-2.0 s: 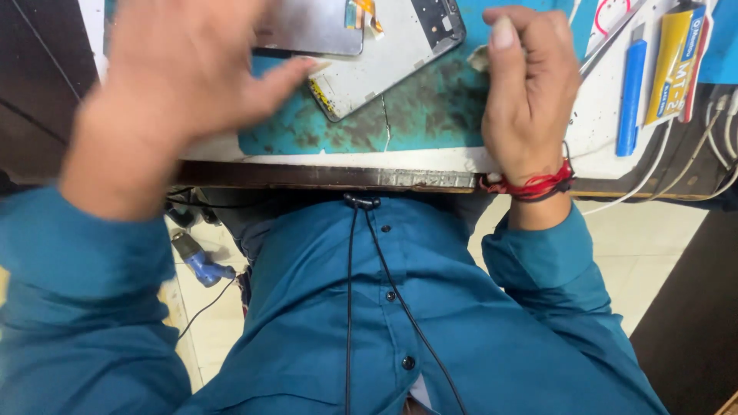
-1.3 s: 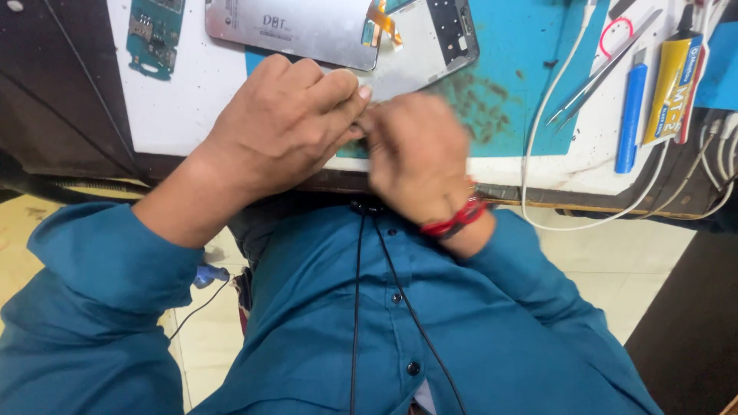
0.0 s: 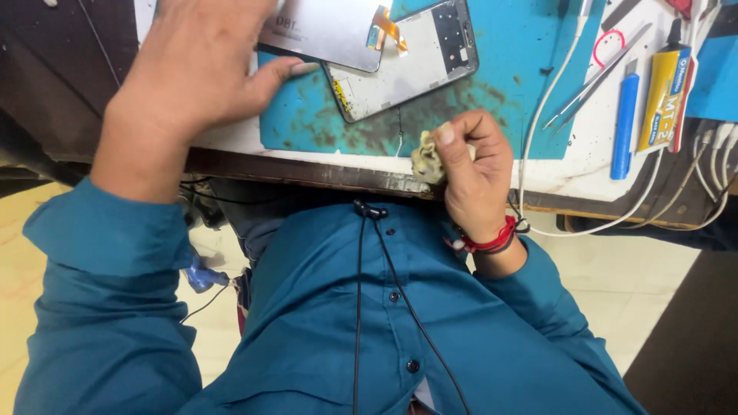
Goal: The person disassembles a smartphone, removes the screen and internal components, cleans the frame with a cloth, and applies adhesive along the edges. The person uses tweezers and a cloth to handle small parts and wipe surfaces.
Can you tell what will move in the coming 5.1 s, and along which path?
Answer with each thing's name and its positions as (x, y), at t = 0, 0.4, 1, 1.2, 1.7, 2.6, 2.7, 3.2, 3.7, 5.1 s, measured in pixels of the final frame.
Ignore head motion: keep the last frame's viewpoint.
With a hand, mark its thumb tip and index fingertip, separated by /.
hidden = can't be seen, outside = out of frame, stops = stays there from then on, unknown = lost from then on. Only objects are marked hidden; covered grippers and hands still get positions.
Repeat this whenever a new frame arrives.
phone screen panel with orange flex cable: (309, 23) (320, 22) (383, 12) (403, 9) (452, 2) stops
crumpled stained yellowish cloth: (429, 159) (386, 115) (443, 47) (463, 23) (334, 36) (514, 105) (558, 96) (633, 40) stops
left hand: (287, 67)/outside (307, 67)/outside (339, 96)/(309, 21) (363, 122)/(317, 53) (354, 119)/(325, 58) (340, 114)/(323, 66) (323, 112)/(328, 86) (398, 230)/(423, 143) (407, 210)/(453, 174) (383, 116)/(350, 14)
right hand: (446, 129)/(444, 140) (362, 108)/(394, 48) unknown

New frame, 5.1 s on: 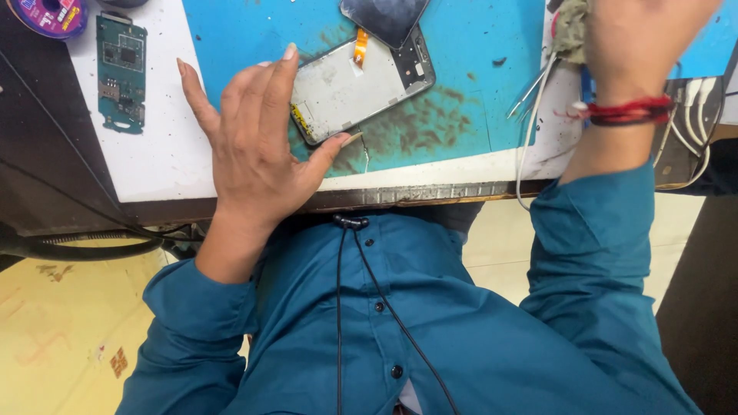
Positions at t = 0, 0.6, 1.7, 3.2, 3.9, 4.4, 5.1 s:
phone frame with silver inner plate: (359, 83) (359, 83) (359, 83) (333, 78) (337, 80) (339, 73) (343, 76)
metal tweezers: (533, 90) (543, 88) (447, 193) (327, 96) (325, 99) (325, 100) (314, 115)
left hand: (347, 141)/(288, 57) (348, 139)/(288, 59) (393, 214)/(392, 172) (326, 138)/(250, 62) (331, 141)/(258, 67) (331, 138)/(265, 61) (328, 140)/(267, 73)
right hand: outside (560, 78)/(569, 72) (438, 199)/(428, 179) (379, 89)/(392, 91) (366, 105)/(374, 102) (355, 107)/(363, 105) (354, 111)/(362, 109)

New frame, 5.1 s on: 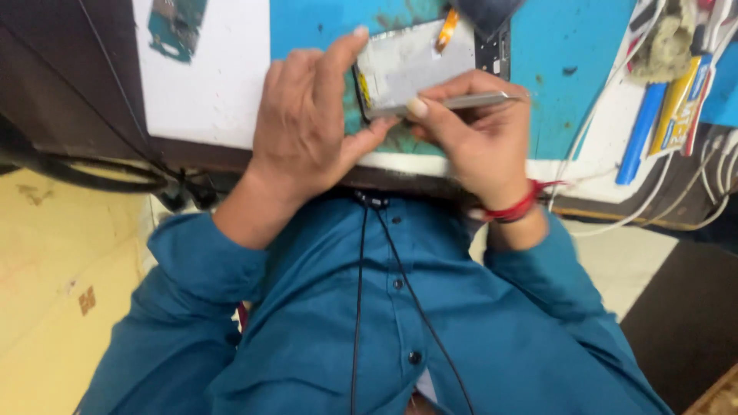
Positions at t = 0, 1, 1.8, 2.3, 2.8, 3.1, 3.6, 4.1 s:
phone frame with silver inner plate: (431, 65) (426, 67) (395, 78) (412, 72) (414, 73) (410, 71) (395, 81) (392, 80)
metal tweezers: (450, 103) (479, 89) (436, 57) (486, 41) (510, 31) (497, 33) (443, 55) (439, 57)
left hand: (380, 126)/(348, 43) (384, 127)/(351, 54) (381, 130)/(334, 37) (382, 132)/(329, 38) (390, 133)/(329, 39) (385, 134)/(326, 33) (390, 134)/(331, 29) (385, 130)/(327, 22)
right hand: (418, 102)/(425, 102) (463, 97)/(470, 93) (423, 44)/(430, 47) (453, 25)/(459, 33) (469, 14)/(475, 22) (460, 17)/(465, 25) (416, 49)/(425, 48) (410, 59)/(420, 60)

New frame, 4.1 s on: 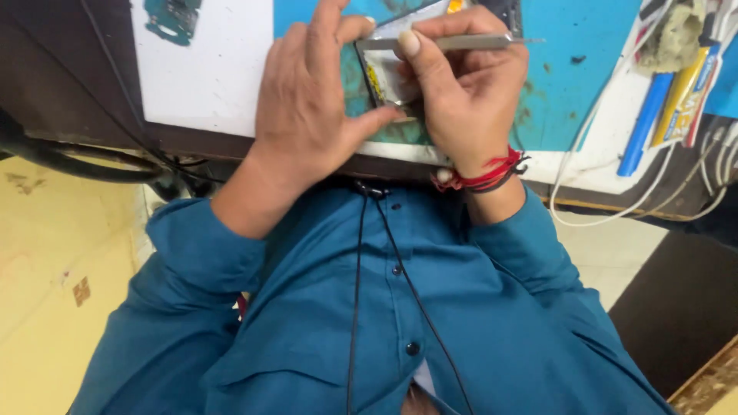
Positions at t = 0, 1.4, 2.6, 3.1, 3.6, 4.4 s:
phone frame with silver inner plate: (401, 65) (409, 61) (419, 60) (401, 65) (411, 57) (413, 57)
metal tweezers: (450, 43) (467, 38) (513, 13) (450, 41) (487, 27) (495, 14)
right hand: (419, 44)/(429, 45) (431, 22)/(436, 24) outside/(461, 14) (426, 32)/(430, 38) (459, 19)/(464, 25) (453, 6)/(457, 17)

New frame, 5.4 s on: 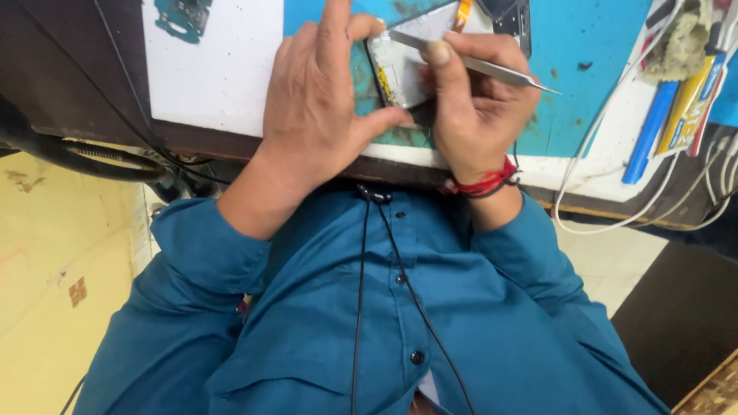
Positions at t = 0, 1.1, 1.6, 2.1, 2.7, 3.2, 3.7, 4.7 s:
phone frame with silver inner plate: (438, 46) (442, 47) (449, 52) (445, 57) (434, 61) hidden hidden (495, 179)
phone screen panel with orange flex cable: (498, 7) (498, 7) (498, 7) (506, 19) (501, 43) outside (615, 56) outside
metal tweezers: (473, 62) (446, 106) (561, 77) (681, 47) stops
left hand: (404, 123)/outside (397, 117)/(358, 15) (410, 125)/(364, 3) (410, 119)/(368, 8) (424, 116)/(373, 78) (302, 194)/(252, 171) (218, 190)/(223, 194) (270, 224)/(273, 229)
right hand: (433, 46)/(442, 43) (418, 87)/(426, 84) (609, 29)/(626, 21) outside (556, 4)/outside outside unknown

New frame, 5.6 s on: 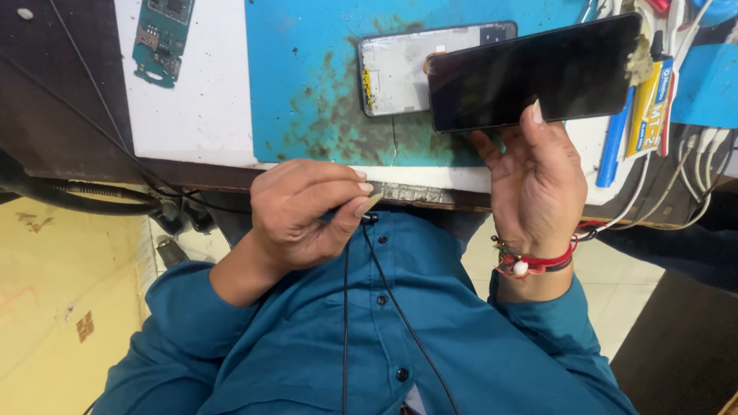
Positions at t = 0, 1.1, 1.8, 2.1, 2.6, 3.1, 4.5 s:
phone frame with silver inner plate: (424, 69) (424, 69) (424, 69) (424, 69) (424, 69) (426, 79) (489, 77)
phone screen panel with orange flex cable: (533, 74) (388, 112) (360, 121) (359, 118) (356, 113) (312, 90) (417, 81)
crumpled stained yellowish cloth: (640, 60) (640, 60) (640, 60) (640, 60) (640, 60) (640, 60) (409, 95)
left hand: (369, 196)/(361, 191) (412, 126)/(393, 45) (406, 144)/(365, 41) (409, 139)/(366, 51) (410, 144)/(365, 60) (374, 125)/(301, 33) (456, 129)/(403, 9)
right hand: (543, 112)/(525, 119) (405, 160)/(417, 120) (451, 136)/(500, 93) (474, 125)/(500, 106) (444, 132)/(464, 106) (423, 122)/(453, 40) (427, 128)/(420, 98)

